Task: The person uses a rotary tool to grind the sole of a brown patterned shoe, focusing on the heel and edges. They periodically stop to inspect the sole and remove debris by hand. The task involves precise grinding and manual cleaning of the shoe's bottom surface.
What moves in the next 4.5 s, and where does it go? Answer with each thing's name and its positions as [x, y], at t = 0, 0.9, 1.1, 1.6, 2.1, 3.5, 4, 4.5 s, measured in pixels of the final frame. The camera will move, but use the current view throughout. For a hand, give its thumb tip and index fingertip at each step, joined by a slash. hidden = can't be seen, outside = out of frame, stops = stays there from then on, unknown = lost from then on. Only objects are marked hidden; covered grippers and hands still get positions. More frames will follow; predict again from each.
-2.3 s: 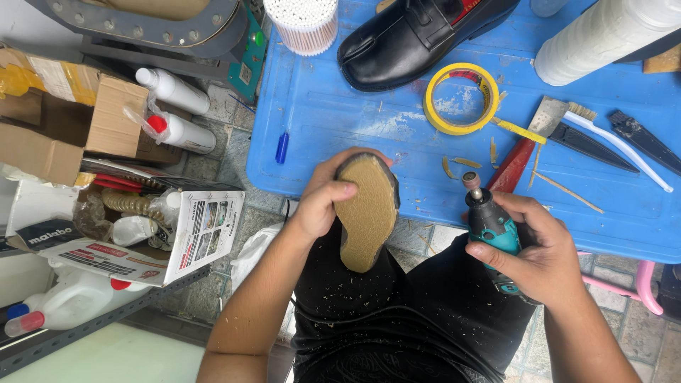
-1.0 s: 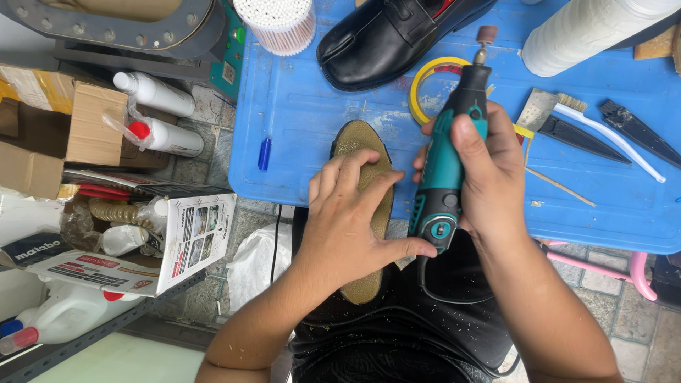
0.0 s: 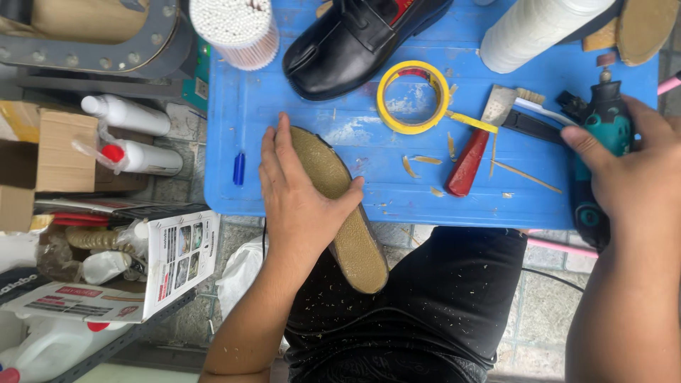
brown patterned flat shoe: [338, 207] [396, 225] [399, 226] [422, 232] [419, 231] [410, 225] [414, 214] [422, 230]
teal Makita rotary tool: [601, 154] [601, 119] [597, 119] [603, 146] stops
left hand: [361, 182]/[280, 115] [401, 266]/[379, 142] [403, 265]/[386, 141] [439, 249]/[434, 168] [421, 206]/[417, 186] [409, 216]/[403, 202] [399, 234]/[383, 223] [375, 182]/[372, 188]
right hand: [565, 137]/[624, 107] [556, 124]/[633, 90] [556, 129]/[633, 86] [419, 286]/[439, 162] [403, 267]/[427, 163] [393, 266]/[420, 155] [396, 265]/[426, 144] [430, 259]/[432, 144]

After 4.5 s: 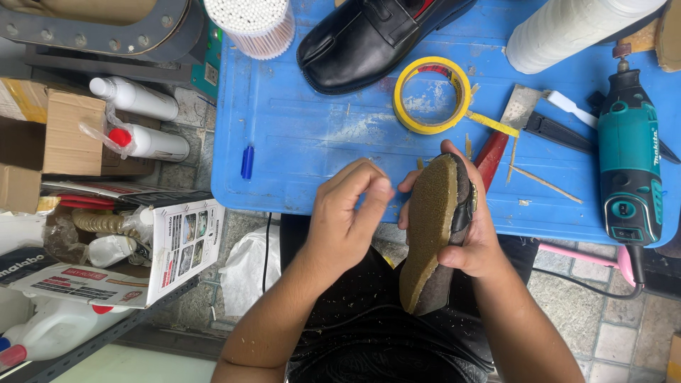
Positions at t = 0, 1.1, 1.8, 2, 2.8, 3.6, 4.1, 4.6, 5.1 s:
brown patterned flat shoe: [434, 232] [368, 194] [352, 142] stops
yellow utility knife: [493, 124] [493, 124] [502, 115] [493, 153] hidden hidden hidden hidden hidden
left hand: [390, 181]/[385, 187] [370, 196]/[417, 172] [421, 203]/[400, 149] [431, 202]/[397, 152] [415, 204]/[390, 169] stops
right hand: [443, 262]/[448, 145] [484, 204]/[492, 180] [505, 128]/[506, 110] [489, 163]/[488, 147] [441, 202]/[441, 189] [441, 210]/[439, 187] [442, 220]/[438, 191] [437, 201]/[436, 191] [442, 201]/[438, 187]

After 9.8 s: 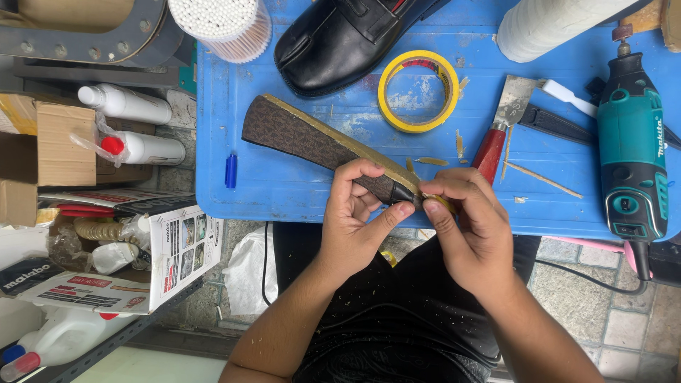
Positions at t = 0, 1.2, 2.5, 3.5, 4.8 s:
brown patterned flat shoe: [331, 147] [324, 150] [324, 150] [328, 152] [410, 154]
yellow utility knife: [439, 201] hidden hidden [447, 193] [479, 170]
left hand: [406, 208]/[382, 170] [392, 206]/[379, 183] [393, 205]/[378, 182] [392, 209]/[377, 187] [307, 170]/[324, 148]
right hand: [429, 203]/[426, 187] [408, 196]/[406, 177] [406, 197]/[405, 180] [426, 192]/[434, 183] [442, 218]/[522, 156]

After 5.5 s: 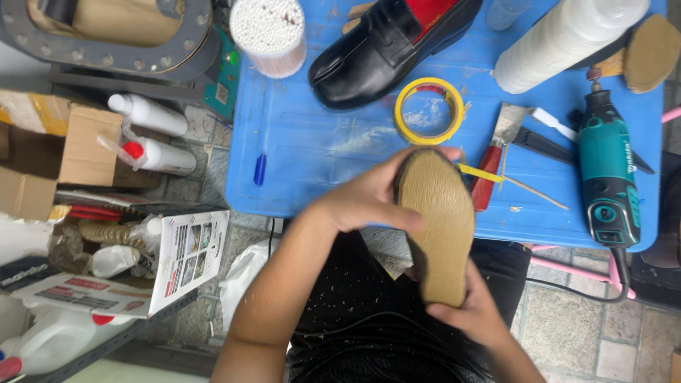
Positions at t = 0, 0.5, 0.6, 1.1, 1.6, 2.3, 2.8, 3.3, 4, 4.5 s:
brown patterned flat shoe: [436, 223] [428, 241] [431, 240] [425, 233] [425, 241] [429, 219] [461, 169] [447, 102] [371, 85] [370, 96]
left hand: [423, 214]/[451, 156] [448, 249]/[463, 204] [448, 248]/[463, 201] [445, 241]/[452, 192] [447, 253]/[454, 157] [443, 221]/[450, 154] [412, 237]/[414, 160] [396, 134]/[339, 56] [312, 128]/[288, 95] [327, 141]/[255, 86]
right hand: [427, 307]/[435, 251] [443, 271]/[450, 225] [451, 258]/[466, 210] [449, 235]/[457, 208] [445, 229]/[437, 184] [406, 250]/[458, 169] [487, 186]/[509, 139] [513, 128]/[575, 87] [456, 89]/[466, 46] [465, 78]/[460, 49]

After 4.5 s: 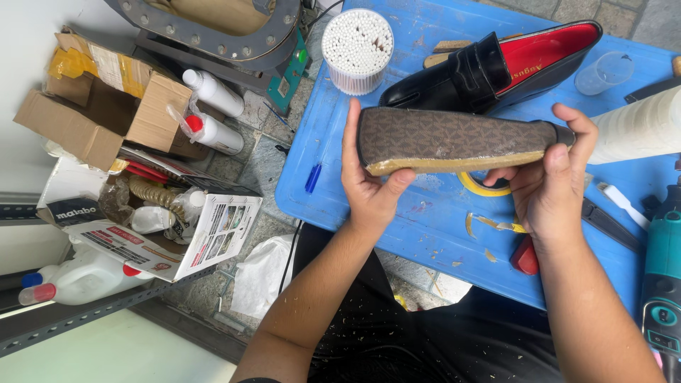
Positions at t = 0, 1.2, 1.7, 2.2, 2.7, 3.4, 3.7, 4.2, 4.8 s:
brown patterned flat shoe: [460, 141] [491, 283] [542, 324] [462, 287] [452, 217] stops
teal Makita rotary tool: [665, 271] [667, 259] [667, 300] [576, 373] [510, 336] [486, 322] [485, 324] [482, 326] [477, 322]
left hand: [411, 174]/[353, 104] [510, 315]/[519, 278] [591, 376]/[565, 321] [419, 242]/[403, 224] [411, 229]/[375, 219] [413, 227]/[421, 218] [415, 231]/[426, 227] [413, 231]/[423, 227] [410, 230]/[419, 227]
right hand: [562, 150]/[557, 118] [637, 253]/outside outside [564, 374]/[568, 323] [485, 350]/[507, 293] [459, 336]/[484, 278] [458, 340]/[482, 279] [457, 341]/[480, 282] [450, 338]/[476, 278]

